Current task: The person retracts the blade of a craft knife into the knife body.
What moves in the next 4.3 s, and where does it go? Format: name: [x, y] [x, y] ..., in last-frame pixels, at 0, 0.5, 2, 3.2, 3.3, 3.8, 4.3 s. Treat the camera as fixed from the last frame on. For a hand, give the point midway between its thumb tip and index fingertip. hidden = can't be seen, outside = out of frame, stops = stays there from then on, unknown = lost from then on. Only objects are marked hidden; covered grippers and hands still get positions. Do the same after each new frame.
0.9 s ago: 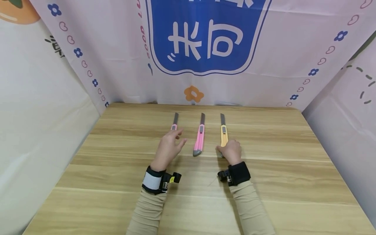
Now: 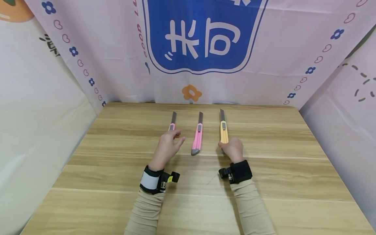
yellow craft knife: [224, 133] [219, 130] [202, 129] [220, 141] stops
left hand: [179, 135] [189, 136] [196, 140] [209, 154] [209, 154] [209, 161] [210, 163]
right hand: [217, 146] [212, 146] [198, 146] [214, 129] stops

